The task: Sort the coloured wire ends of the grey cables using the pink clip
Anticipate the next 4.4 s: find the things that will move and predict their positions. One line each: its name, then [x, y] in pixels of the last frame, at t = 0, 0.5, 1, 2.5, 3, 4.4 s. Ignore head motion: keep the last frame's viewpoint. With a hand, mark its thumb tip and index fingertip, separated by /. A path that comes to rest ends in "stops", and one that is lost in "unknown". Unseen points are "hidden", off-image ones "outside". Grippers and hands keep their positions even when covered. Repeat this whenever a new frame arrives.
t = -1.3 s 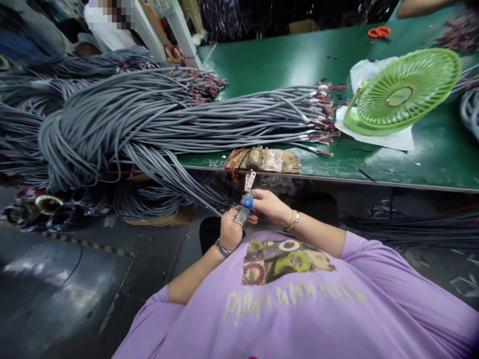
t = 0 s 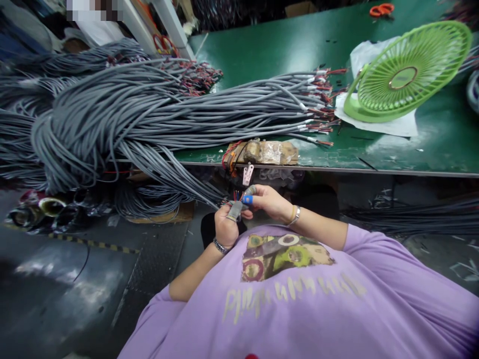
left hand: [239, 202]/[246, 210] [238, 202]/[245, 208] [239, 202]/[246, 211] [236, 202]/[242, 208] [245, 193]/[250, 201] [245, 193]/[251, 201]
right hand: [242, 201]/[246, 199] [242, 198]/[246, 197] [243, 203]/[247, 202] [251, 189]/[254, 193] [248, 160]/[240, 174] [250, 162]/[244, 174]

